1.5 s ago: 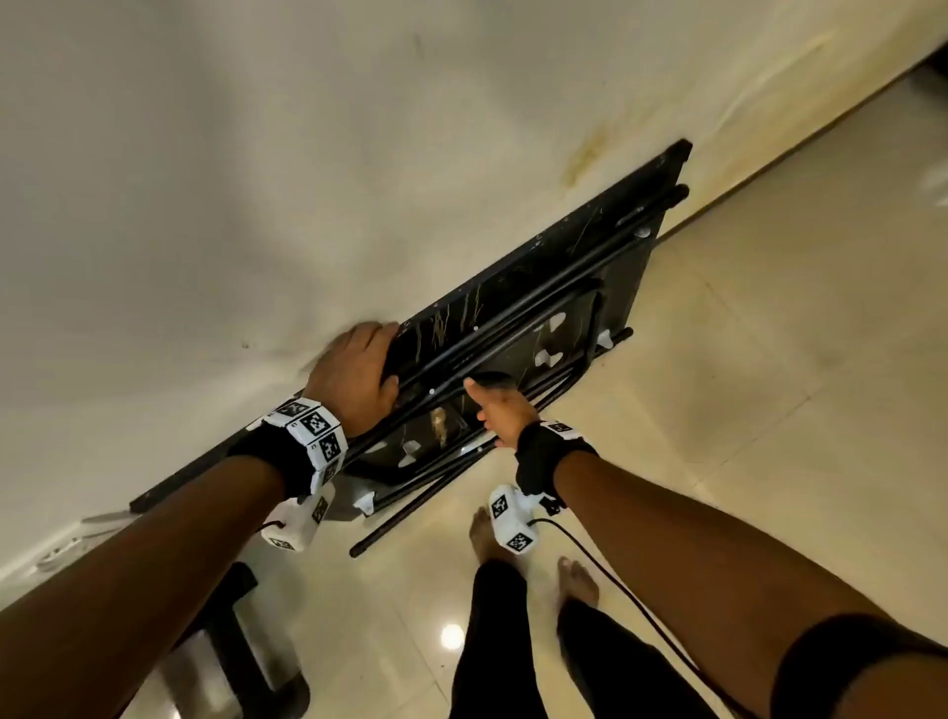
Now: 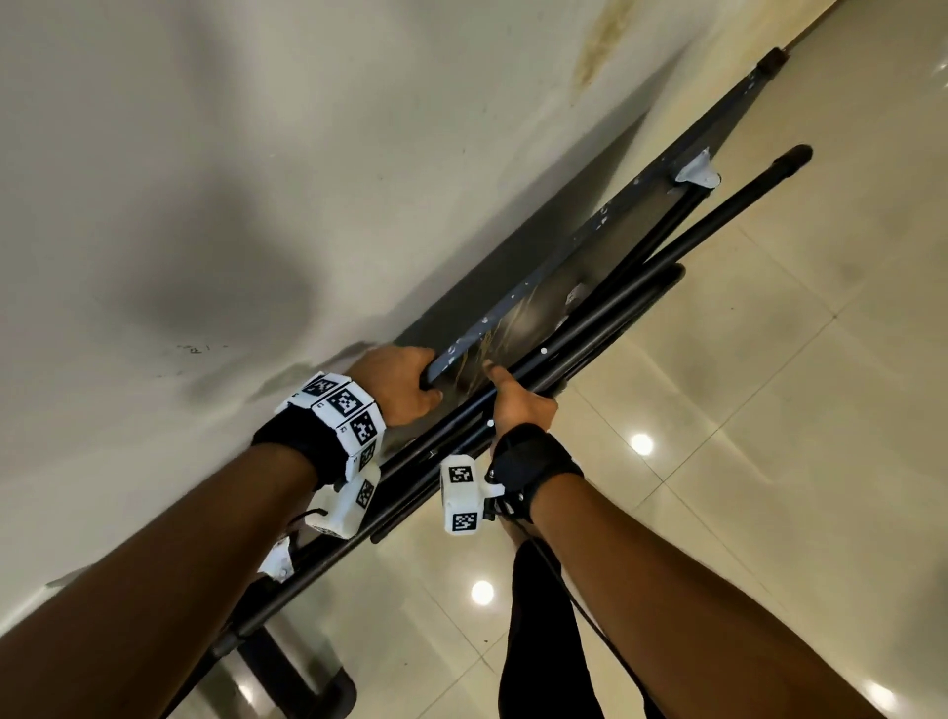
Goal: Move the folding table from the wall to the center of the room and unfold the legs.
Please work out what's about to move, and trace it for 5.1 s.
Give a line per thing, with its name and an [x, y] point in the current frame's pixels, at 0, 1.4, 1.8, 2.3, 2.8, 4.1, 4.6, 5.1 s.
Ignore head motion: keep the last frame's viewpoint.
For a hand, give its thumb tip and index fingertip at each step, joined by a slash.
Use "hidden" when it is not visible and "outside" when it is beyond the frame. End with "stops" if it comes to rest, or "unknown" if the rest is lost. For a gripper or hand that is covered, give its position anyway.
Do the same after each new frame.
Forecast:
black folding table: [452, 403] [631, 481] [764, 655] outside outside outside outside outside
left hand: [438, 392]/[427, 383] [609, 477]/[591, 463] [794, 675]/[790, 646] outside outside outside outside outside
right hand: [480, 359]/[515, 381] [648, 473]/[636, 471] [777, 651]/[731, 639] outside outside outside outside outside

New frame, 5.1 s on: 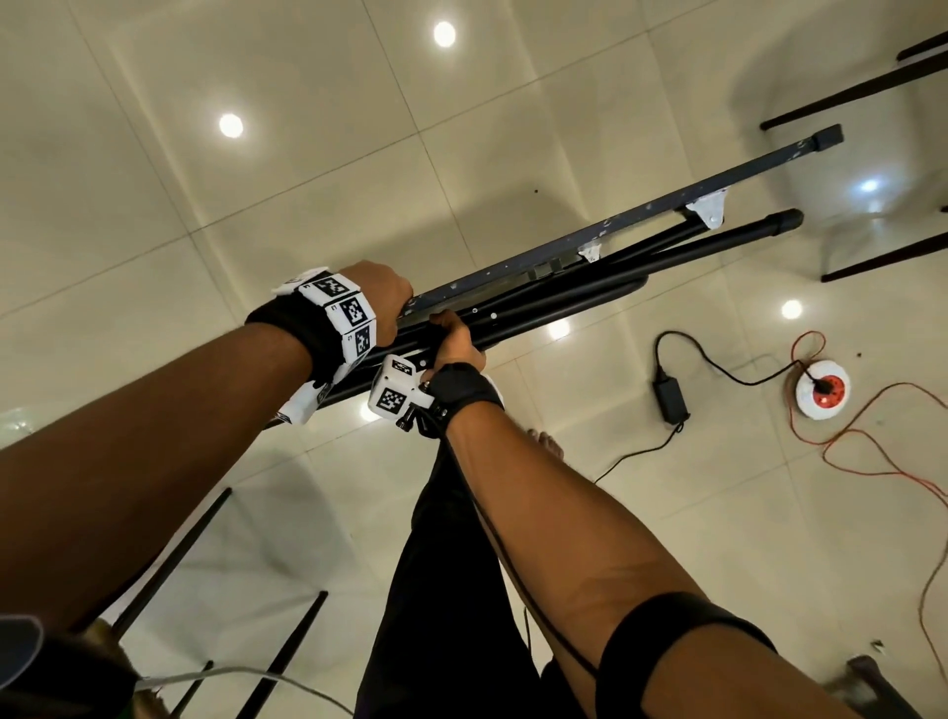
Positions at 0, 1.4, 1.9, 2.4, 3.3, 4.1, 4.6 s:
black folding table: [467, 308] [445, 286] [455, 293] [457, 287] [454, 314] [448, 327] [443, 336]
left hand: [389, 320]/[388, 312] [365, 277]/[371, 251] [445, 326]/[432, 273] [467, 330]/[444, 311] [436, 508]/[419, 489] [355, 558]/[339, 554] [317, 586]/[300, 575]
right hand: [420, 319]/[447, 333] [468, 256]/[454, 193] [449, 253]/[459, 214] [441, 250]/[459, 209] [442, 248]/[467, 211] [448, 258]/[486, 222] [449, 260]/[484, 215]

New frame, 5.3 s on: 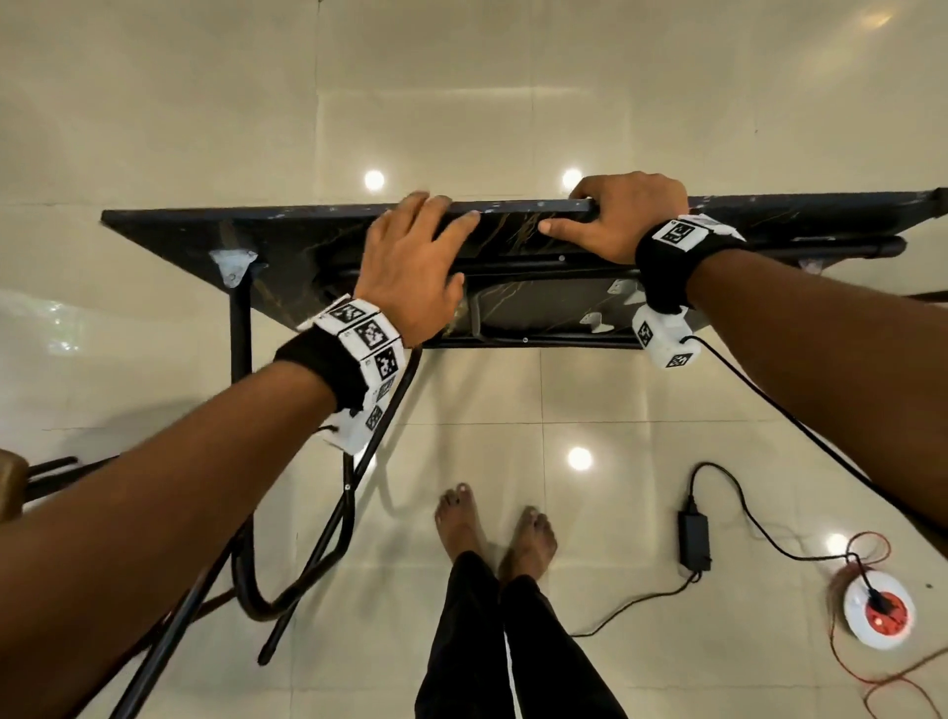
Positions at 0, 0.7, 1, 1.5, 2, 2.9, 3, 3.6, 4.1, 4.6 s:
black folding table: [504, 282] [532, 261] [521, 255] [522, 245] [524, 262] [528, 279] [531, 277] [535, 286] [518, 285] [512, 288]
left hand: [460, 280]/[466, 211] [511, 200]/[500, 183] [507, 187]/[496, 177] [508, 177]/[496, 172] [507, 209]/[496, 196] [505, 205]/[493, 191] [507, 207]/[494, 192] [505, 221]/[492, 200] stops
right hand: [543, 222]/[584, 211] [617, 265]/[637, 226] [563, 253]/[585, 232] [596, 326]/[600, 309] [627, 373]/[613, 342] [788, 544]/[773, 495] [783, 549]/[778, 504] [831, 575]/[843, 543] unknown

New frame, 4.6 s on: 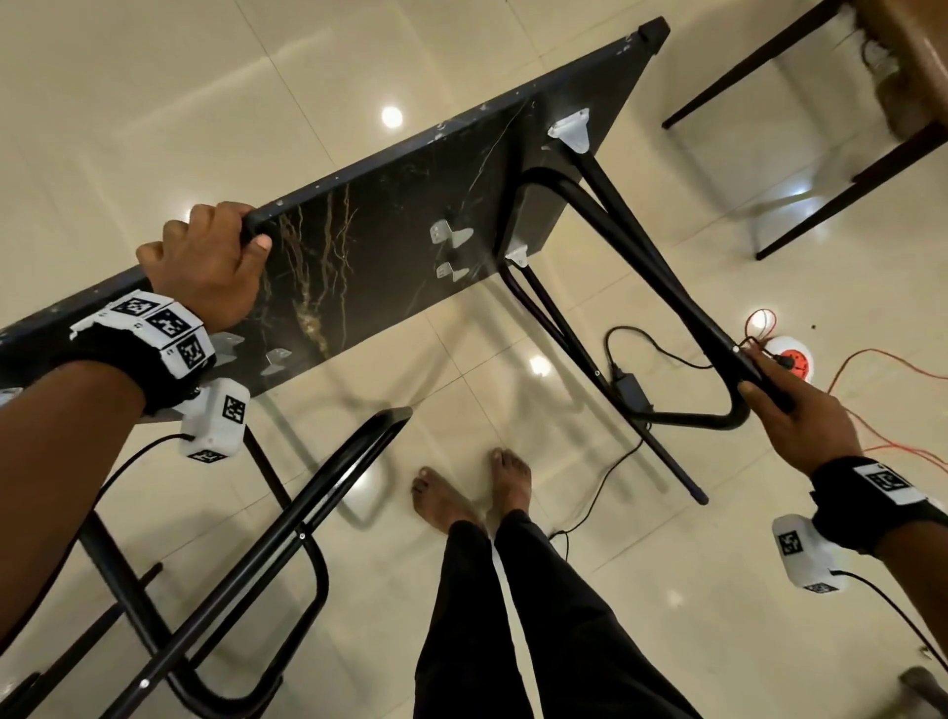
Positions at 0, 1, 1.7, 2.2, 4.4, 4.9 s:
black folding table: [318, 297] [350, 274] [332, 260] [328, 256] [318, 239] [319, 232]
left hand: [262, 237]/[239, 219] [372, 179]/[319, 200] [369, 153]/[291, 187] [370, 152]/[294, 185] [348, 118]/[274, 151] [354, 126]/[279, 160]

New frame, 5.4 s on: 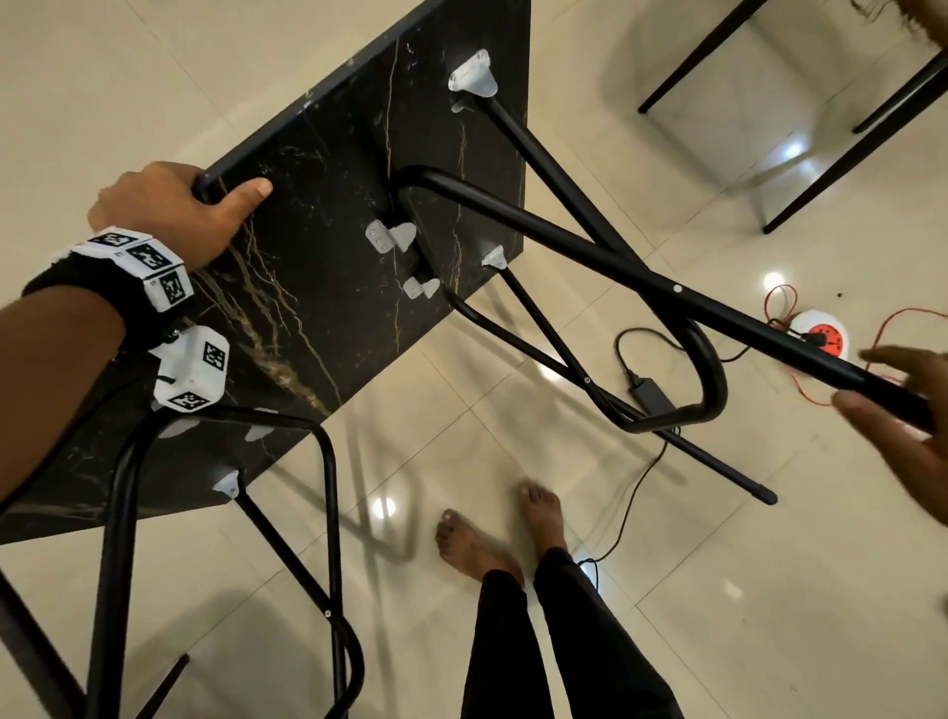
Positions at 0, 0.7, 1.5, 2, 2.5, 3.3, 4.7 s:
left hand: [277, 182]/[203, 229] [266, 175]/[208, 221] [259, 170]/[215, 206] [263, 178]/[216, 214] [276, 192]/[231, 225] [280, 191]/[230, 220] [267, 171]/[196, 211]

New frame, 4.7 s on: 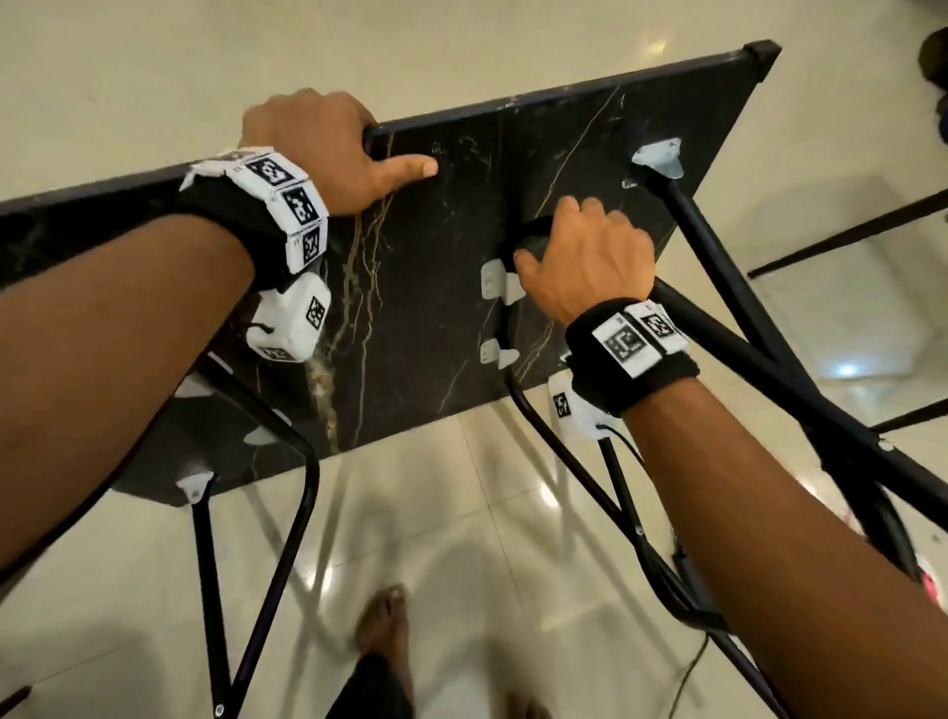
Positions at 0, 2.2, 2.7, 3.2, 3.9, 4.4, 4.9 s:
black folding table: [363, 297] hidden hidden [343, 324] [346, 323] [344, 316] [339, 322]

